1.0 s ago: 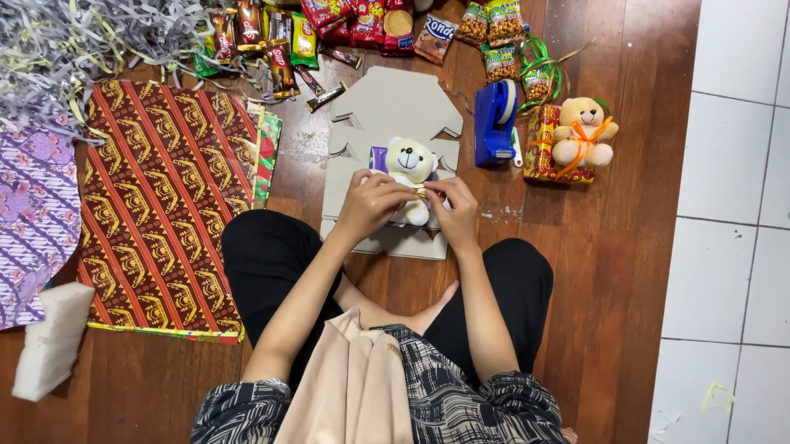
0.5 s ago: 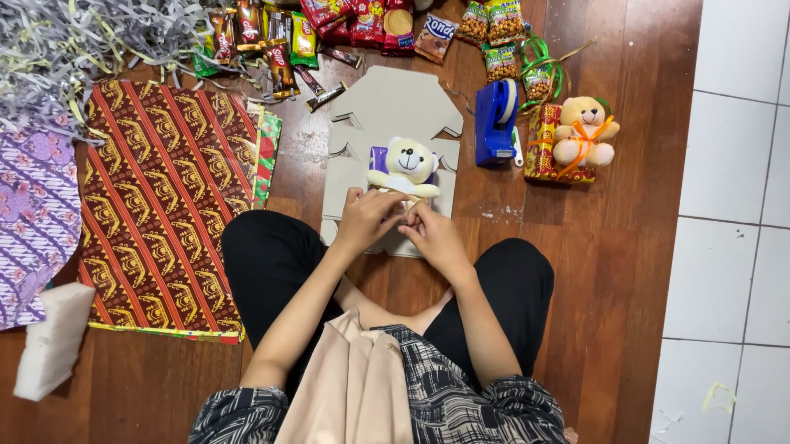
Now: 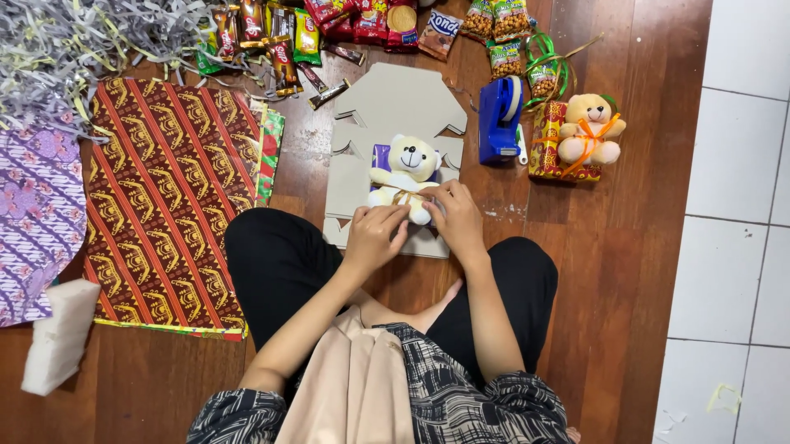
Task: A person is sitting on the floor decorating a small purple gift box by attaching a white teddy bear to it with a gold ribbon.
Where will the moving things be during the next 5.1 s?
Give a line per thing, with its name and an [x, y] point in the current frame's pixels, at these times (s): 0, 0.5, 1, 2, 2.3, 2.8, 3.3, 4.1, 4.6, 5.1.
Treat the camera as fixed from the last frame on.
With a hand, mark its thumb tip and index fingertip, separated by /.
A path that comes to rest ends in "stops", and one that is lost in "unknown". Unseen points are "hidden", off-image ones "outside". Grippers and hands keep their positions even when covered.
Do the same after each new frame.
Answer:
left hand: [407, 223]/[410, 212] [401, 221]/[407, 213] [394, 215]/[406, 207] [398, 221]/[403, 210] [400, 220]/[407, 208] [402, 225]/[408, 217] [401, 217]/[400, 207] [404, 213]/[401, 196] [381, 199]/[375, 183] [388, 190]/[381, 184]
right hand: [423, 204]/[422, 196] [424, 198]/[423, 188] [420, 190]/[422, 192] [410, 180]/[408, 175] [411, 176]/[409, 172] [417, 172]/[425, 164] [440, 173]/[444, 172] [425, 193]/[418, 185] [440, 183]/[439, 169] [435, 188]/[446, 175]

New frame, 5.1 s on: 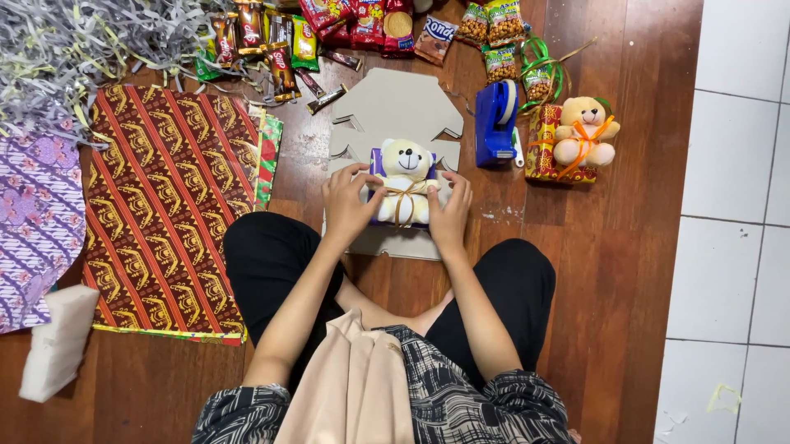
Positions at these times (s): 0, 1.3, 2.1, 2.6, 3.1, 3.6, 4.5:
left hand: [386, 191]/[379, 185] [391, 177]/[382, 170] [390, 175]/[381, 170] [369, 165]/[374, 163] [359, 177]/[362, 159] [359, 172]/[361, 154] [366, 174]/[352, 150]
right hand: [432, 189]/[443, 175] [397, 203]/[412, 204] [404, 209]/[411, 208] [397, 207]/[425, 197] [443, 175]/[437, 158] [426, 184]/[432, 153] [423, 178]/[437, 154]

